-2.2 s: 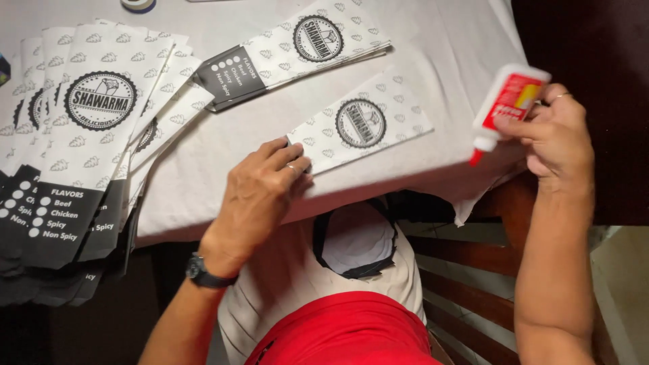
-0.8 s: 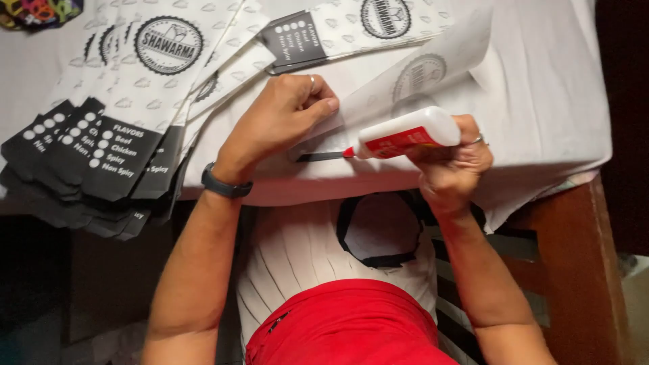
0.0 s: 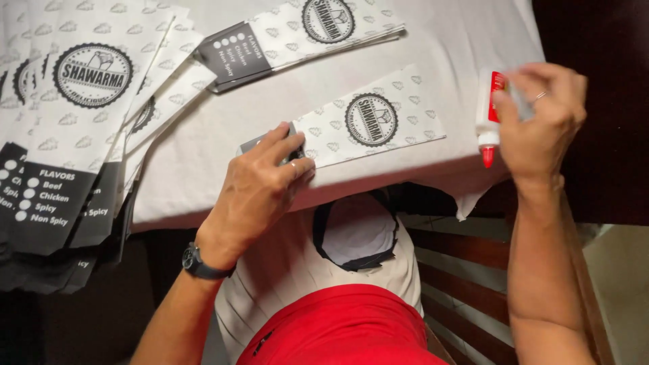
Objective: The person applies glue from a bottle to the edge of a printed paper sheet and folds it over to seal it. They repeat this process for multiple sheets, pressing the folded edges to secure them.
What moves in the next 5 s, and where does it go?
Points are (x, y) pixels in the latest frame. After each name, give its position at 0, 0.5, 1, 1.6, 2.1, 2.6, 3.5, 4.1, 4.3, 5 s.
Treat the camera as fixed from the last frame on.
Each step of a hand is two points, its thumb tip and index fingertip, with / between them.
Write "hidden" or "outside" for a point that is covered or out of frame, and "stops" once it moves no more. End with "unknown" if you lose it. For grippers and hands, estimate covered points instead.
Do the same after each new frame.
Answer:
white glue bottle with red label: (493, 109) (494, 101) (494, 101) (494, 101) (494, 101) (494, 101) (533, 94) (492, 101) (509, 101) (386, 138)
printed shawarma paper wrapper: (350, 127) (349, 125) (350, 127) (352, 125) (349, 128) (347, 62) (311, 33) stops
printed shawarma paper wrapper: (81, 113) (81, 113) (81, 113) (81, 113) (81, 113) (324, 162) (354, 121) (356, 118) (357, 115) (357, 109)
left hand: (306, 163)/(303, 170) (310, 167)/(308, 164) (310, 168)/(308, 164) (360, 138)/(335, 102) (343, 167)/(263, 127) (270, 179)/(263, 143) (318, 154)/(312, 134) (311, 132)/(300, 136) (305, 124)/(294, 124) (304, 115)/(301, 121)
right hand: (490, 100)/(507, 76) (422, 138)/(419, 134) (386, 146)/(377, 89) (389, 149)/(385, 77) (383, 151)/(404, 54) (380, 81)/(368, 85) (556, 80)/(561, 80) (488, 103)/(530, 91) (503, 97)/(545, 92) (382, 148)/(417, 123)

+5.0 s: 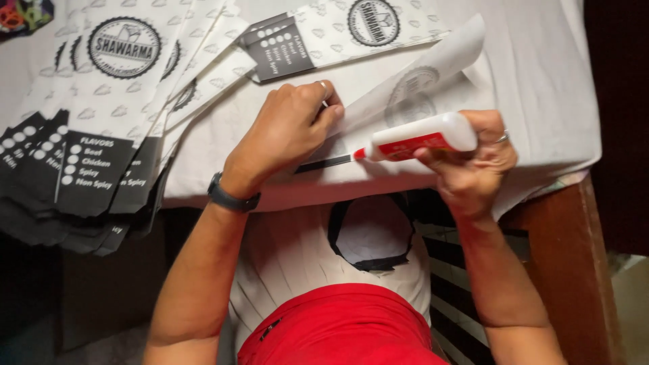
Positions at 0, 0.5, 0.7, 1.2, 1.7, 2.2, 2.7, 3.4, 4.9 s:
white glue bottle with red label: (418, 139) (496, 104) (546, 102) (532, 102) stops
printed shawarma paper wrapper: (388, 108) (384, 118) (388, 118) (382, 126) (382, 126) (383, 127) (384, 127) (386, 127) (381, 122)
left hand: (337, 109)/(333, 114) (350, 145)/(347, 128) (346, 155)/(349, 152) (343, 155)/(344, 160) (349, 164)/(345, 157) (373, 139)/(359, 132) (342, 163)/(277, 120) (302, 161)/(303, 155) (88, 104)/(62, 64)
right hand: (411, 149)/(450, 127) (515, 107)/(554, 95) (552, 85)/(585, 75) (453, 147)/(448, 148) (436, 142)/(437, 128) (416, 155)/(439, 82) (415, 155)/(452, 76) (418, 153)/(450, 75) (434, 143)/(421, 129)

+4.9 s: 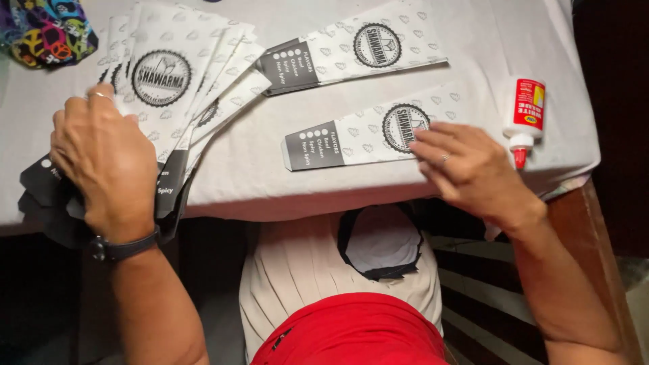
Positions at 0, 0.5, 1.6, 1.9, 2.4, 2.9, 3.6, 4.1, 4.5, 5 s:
white glue bottle with red label: (526, 116) (537, 113) (514, 133) (405, 146) (423, 126) (518, 117) stops
printed shawarma paper wrapper: (383, 134) (355, 52) stops
printed shawarma paper wrapper: (152, 109) (382, 133) (384, 132) (384, 124) (376, 126) (385, 132) (382, 128) (382, 130) (380, 133) (372, 163)
left hand: (121, 122)/(102, 89) (344, 165)/(344, 157) (334, 124)/(327, 128) (331, 122)/(327, 125) (337, 139)/(336, 130) (346, 160)/(342, 166) (337, 174)/(347, 158) (376, 144)/(370, 114) (376, 151)/(363, 109) (366, 185)/(361, 161)
right hand: (433, 152)/(420, 139) (534, 116)/(545, 108) (500, 140)/(538, 138) (398, 160)/(434, 149) (422, 130)/(447, 118) (478, 134)/(474, 129) (414, 144)/(407, 109) (412, 151)/(411, 100) (384, 154)/(391, 95) (425, 62)/(445, 53)

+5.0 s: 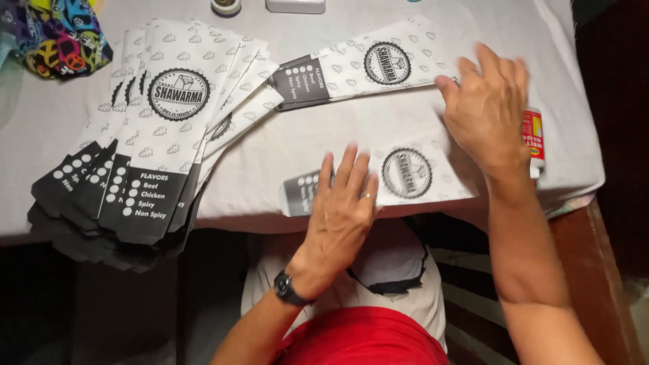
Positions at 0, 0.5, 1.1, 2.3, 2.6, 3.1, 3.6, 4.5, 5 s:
white glue bottle with red label: (531, 141) (531, 141) (532, 150) (542, 148) (428, 159) (453, 133) (530, 132) stops
printed shawarma paper wrapper: (383, 177) (398, 124) (372, 77) stops
printed shawarma paper wrapper: (169, 126) (164, 118) (402, 140) (401, 140) (400, 128) (395, 130) (405, 145) stops
left hand: (377, 199)/(372, 175) (139, 112)/(102, 98) (381, 175)/(375, 165) (359, 136)/(352, 146) (353, 127)/(351, 138) (364, 145)/(359, 148) (373, 169)/(367, 174) (368, 182)/(363, 173) (414, 144)/(406, 114)
right hand: (437, 78)/(455, 70) (431, 149)/(415, 135) (535, 145)/(539, 133) (530, 149)/(574, 153) (420, 170)/(455, 155) (461, 141)/(475, 130) (475, 153)/(478, 146) (431, 153)/(433, 136) (417, 172)/(434, 105)

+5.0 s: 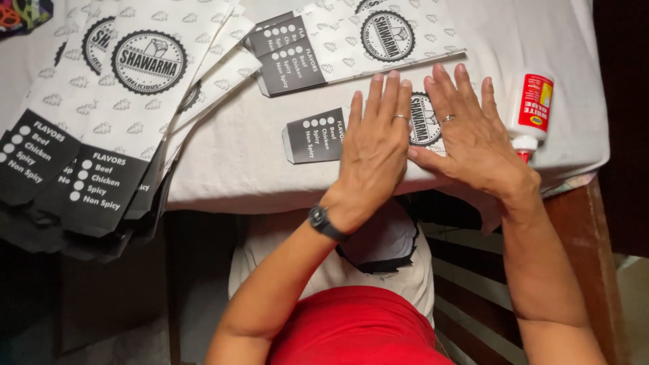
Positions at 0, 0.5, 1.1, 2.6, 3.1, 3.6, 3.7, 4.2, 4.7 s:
white glue bottle with red label: (531, 112) (531, 112) (531, 112) (533, 110) (545, 116) (407, 137) (360, 141) (536, 99) (515, 98)
printed shawarma paper wrapper: (398, 124) (394, 125) (387, 138) (352, 30) stops
printed shawarma paper wrapper: (134, 97) (134, 97) (134, 97) (377, 119) (379, 120) (375, 104) (373, 97) (374, 124) (367, 118)
left hand: (405, 122)/(398, 89) (380, 169)/(293, 107) (374, 184)/(371, 146) (329, 134)/(329, 139) (332, 120)/(322, 123) (324, 104)/(322, 111) (322, 104)/(322, 112) (340, 163)/(346, 160) (350, 190)/(342, 153)
right hand: (407, 153)/(428, 78) (421, 156)/(443, 71) (483, 102)/(462, 51) (535, 120)/(572, 109) (530, 121)/(577, 126) (396, 155)/(434, 135) (354, 161)/(386, 141) (542, 91)/(549, 91) (390, 193)/(392, 126)

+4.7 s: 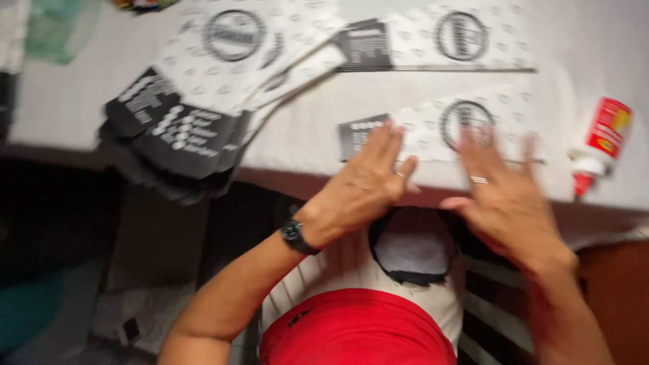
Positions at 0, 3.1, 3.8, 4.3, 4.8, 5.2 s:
printed shawarma paper wrapper: (441, 130) (452, 135) (437, 146) (448, 141) (438, 139) (445, 141)
left hand: (412, 193)/(412, 156) (411, 181)/(433, 157) (434, 201)/(441, 182) (451, 202)/(458, 174) (446, 198)/(454, 170) (433, 178)/(424, 156)

